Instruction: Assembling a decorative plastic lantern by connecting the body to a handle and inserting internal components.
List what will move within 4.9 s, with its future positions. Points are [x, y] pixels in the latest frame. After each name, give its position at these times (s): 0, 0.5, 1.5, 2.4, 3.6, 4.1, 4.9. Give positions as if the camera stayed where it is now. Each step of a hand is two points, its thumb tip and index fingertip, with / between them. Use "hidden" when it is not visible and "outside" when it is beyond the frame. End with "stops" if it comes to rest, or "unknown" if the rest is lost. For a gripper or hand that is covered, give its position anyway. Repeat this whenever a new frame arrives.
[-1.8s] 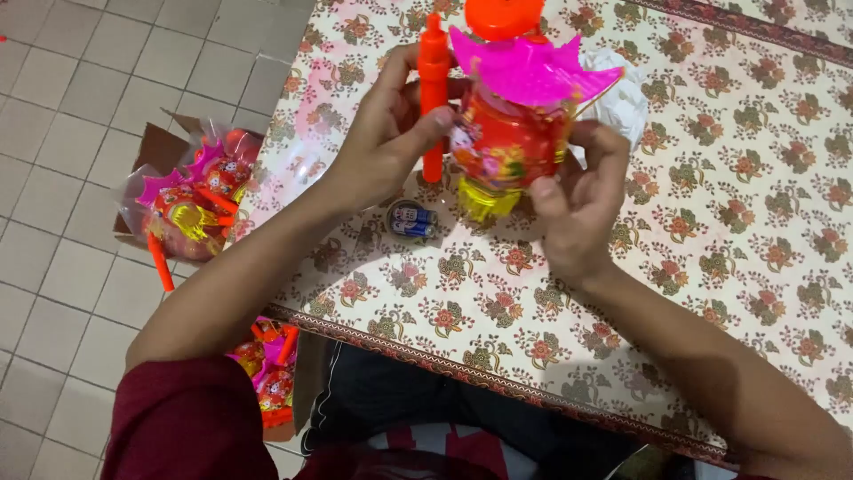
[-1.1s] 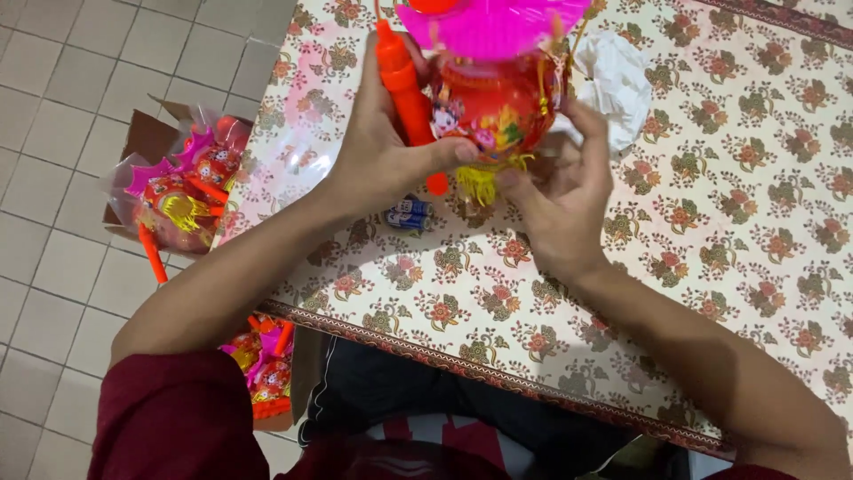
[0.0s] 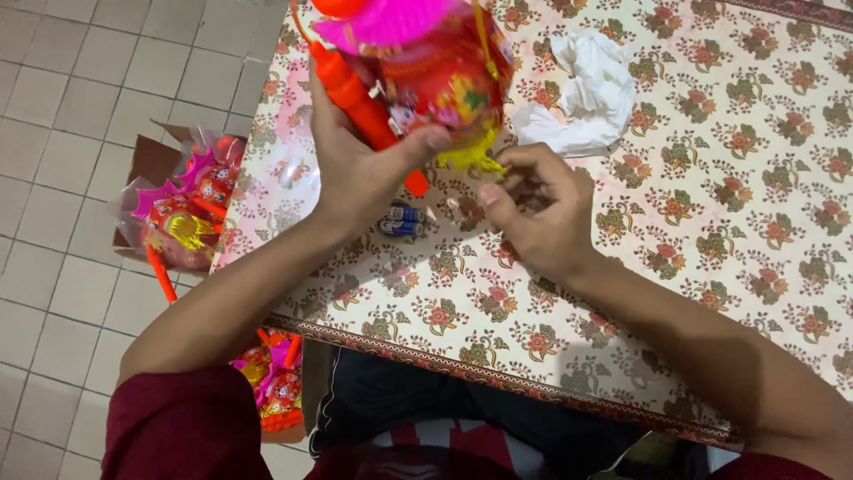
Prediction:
red lantern with pink roof and orange handle: [437, 69] [458, 101] [431, 73] [458, 89] [439, 84] [455, 94] [461, 91]
left hand: [442, 132]/[377, 53] [462, 169]/[388, 77] [436, 142]/[368, 75] [461, 164]/[392, 71] [437, 154]/[359, 80] [452, 160]/[348, 51] [450, 153]/[410, 73]
right hand: [484, 191]/[491, 173] [481, 218]/[475, 198] [478, 211]/[480, 221] [497, 192]/[484, 176] [484, 222]/[481, 213] [495, 205]/[509, 202] [485, 193]/[534, 163]

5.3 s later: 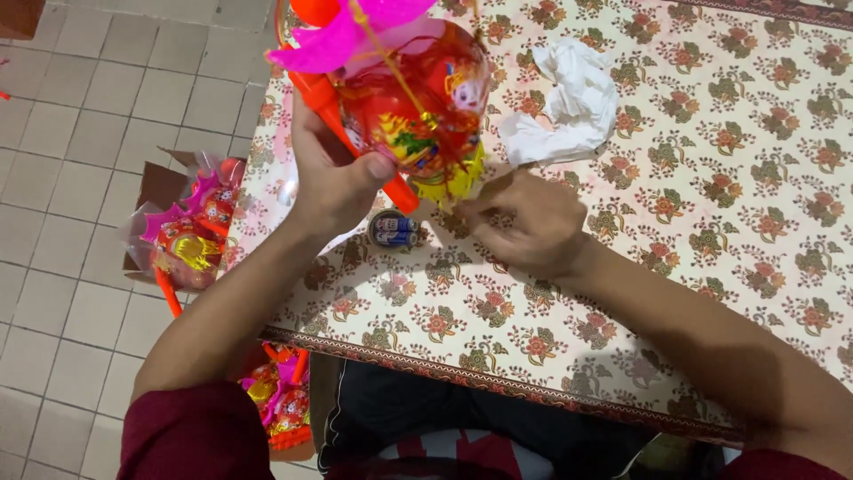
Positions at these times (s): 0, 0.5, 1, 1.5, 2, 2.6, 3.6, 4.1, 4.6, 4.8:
red lantern with pink roof and orange handle: [411, 96] [420, 103] [430, 119] [413, 102] [410, 83] [457, 114] [120, 248] [180, 227] [188, 232] [197, 233]
left hand: [387, 163]/[356, 69] [396, 162]/[374, 63] [411, 177]/[386, 67] [396, 158]/[357, 78] [407, 144]/[343, 65] [456, 172]/[405, 91] [66, 278]/[52, 253] [172, 242]/[165, 242] [186, 248]/[155, 242] [196, 254]/[170, 245]
right hand: [463, 210]/[469, 206] [469, 197]/[487, 186] [459, 203]/[481, 140] [448, 214]/[445, 198] [450, 204]/[443, 195] [479, 166]/[497, 99] [116, 236]/[97, 214] [178, 228]/[179, 213] [203, 237]/[190, 216] [201, 244]/[191, 221]

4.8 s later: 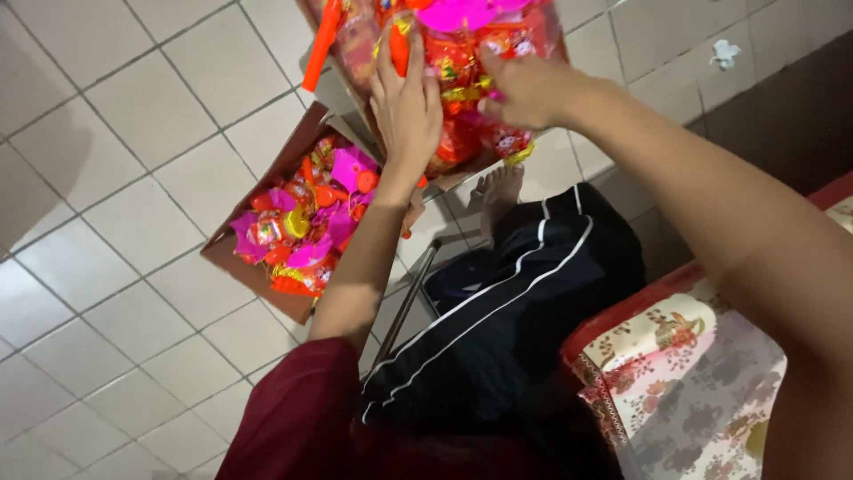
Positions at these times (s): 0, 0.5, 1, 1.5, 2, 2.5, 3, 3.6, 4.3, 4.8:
red lantern body with pink roof and yellow fringe: hidden hidden hidden hidden [294, 229] [214, 414] hidden hidden outside outside
orange handle tube: hidden hidden hidden hidden hidden hidden hidden outside [851, 456] outside
left hand: [425, 71]/[414, 26] [444, 78]/[426, 46] [349, 171]/[354, 161] [328, 216]/[334, 217] [302, 211]/[303, 220] [261, 257]/[269, 253] outside outside outside outside
right hand: [479, 104]/[480, 46] [481, 110]/[455, 68] [477, 122]/[469, 108] [359, 177]/[343, 176] [376, 212]/[359, 190] [333, 331]/[254, 244] outside outside outside outside

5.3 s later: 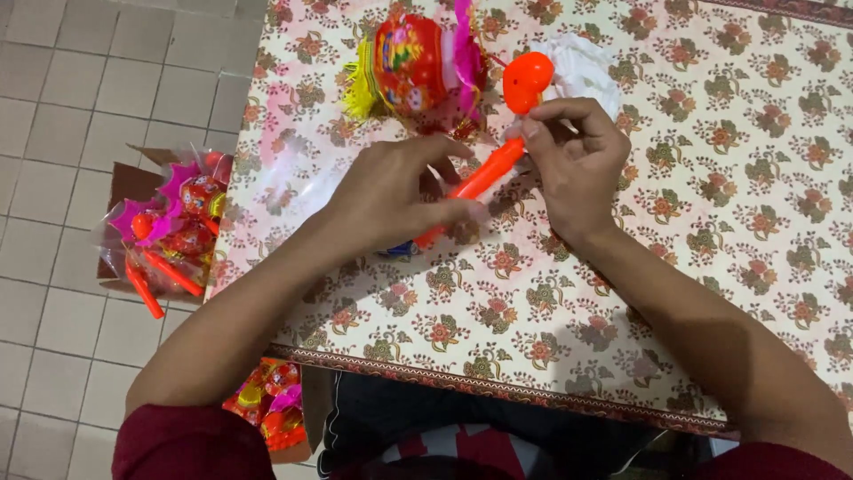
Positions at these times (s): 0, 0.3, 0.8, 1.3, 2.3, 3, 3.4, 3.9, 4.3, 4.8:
orange handle tube: [469, 191] [427, 160] [454, 180] [456, 191] [455, 187] [456, 182] [454, 181] [447, 170] [410, 166] [444, 206]
orange handle cap on a cord: [510, 151] [477, 154] [494, 178] [498, 188] [500, 184] [499, 180] [499, 178] [514, 167] [500, 192] [500, 192]
blue and white battery: [396, 235] [396, 235] [396, 235] [396, 235] [396, 235] [396, 235] [396, 235] [396, 235] [396, 235] [448, 204]
left hand: [470, 203]/[468, 167] [432, 165]/[436, 150] [460, 195]/[459, 168] [473, 213]/[468, 166] [480, 218]/[465, 163] [468, 186]/[459, 163] [478, 208]/[458, 159] [463, 190]/[456, 146] [404, 176]/[440, 151] [458, 238]/[459, 186]
right hand: [523, 121]/[529, 119] [525, 140]/[521, 127] [484, 199]/[488, 162] [491, 208]/[497, 173] [491, 193]/[500, 165] [489, 193]/[494, 161] [495, 184]/[497, 160] [501, 175]/[508, 159] [442, 223]/[425, 206] [437, 233]/[426, 229]

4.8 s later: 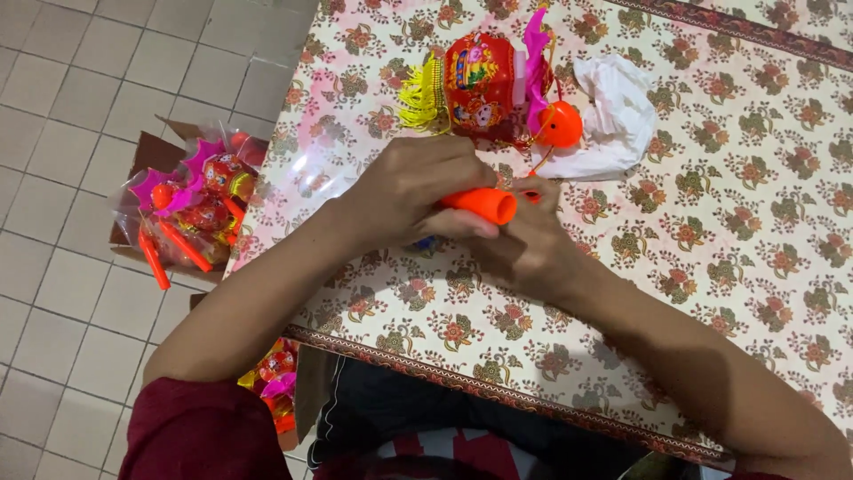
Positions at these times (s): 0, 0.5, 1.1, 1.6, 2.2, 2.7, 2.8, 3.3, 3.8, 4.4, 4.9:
orange handle tube: [480, 204] [475, 169] [475, 180] [477, 176] [486, 185] [496, 191] [495, 193] [463, 167] [479, 157] [490, 186] [443, 159]
blue and white battery: [479, 204] [544, 173] [535, 192] [573, 175] [524, 196] [516, 202] [514, 204] hidden hidden hidden hidden
blue and white battery: [424, 244] [424, 244] [424, 244] [424, 244] [424, 244] [424, 244] [424, 244] [420, 237] [538, 190] [510, 195] [504, 183]
left hand: [493, 236]/[496, 187] [493, 190]/[490, 155] [490, 200]/[484, 164] [492, 194]/[486, 160] [497, 199]/[491, 168] [501, 205]/[509, 173] [499, 203]/[506, 175] [478, 179]/[478, 149] [487, 177]/[482, 142] [494, 203]/[490, 173] [459, 166]/[440, 176]
right hand: [463, 232]/[453, 227] [573, 191]/[565, 172] [564, 203]/[550, 187] [610, 178]/[581, 154] [538, 211]/[526, 198] [514, 212]/[518, 204] [514, 212]/[515, 206] [425, 261]/[415, 251] [545, 206]/[541, 192] [507, 207]/[509, 181] [529, 205]/[506, 188]

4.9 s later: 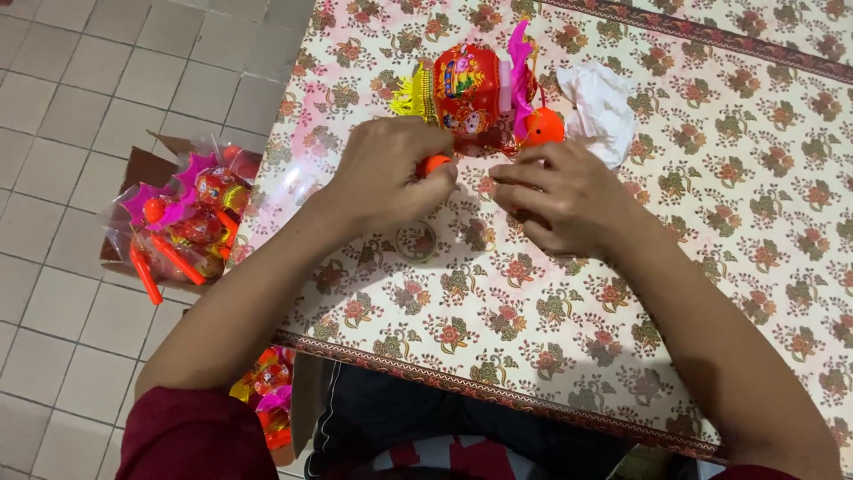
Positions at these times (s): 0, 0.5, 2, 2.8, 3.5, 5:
orange handle tube: [435, 165] [467, 175] [474, 173] [482, 178] [475, 173] [490, 179]
left hand: [450, 172]/[432, 182] [484, 198]/[478, 171] [473, 194]/[466, 157] [484, 183]/[462, 169] [480, 188]/[472, 160] [491, 173]/[474, 167]
right hand: [519, 209]/[496, 192] [504, 198]/[514, 163] [508, 191]/[507, 163] [518, 193]/[521, 171] [510, 192]/[511, 169] [518, 191]/[522, 175]

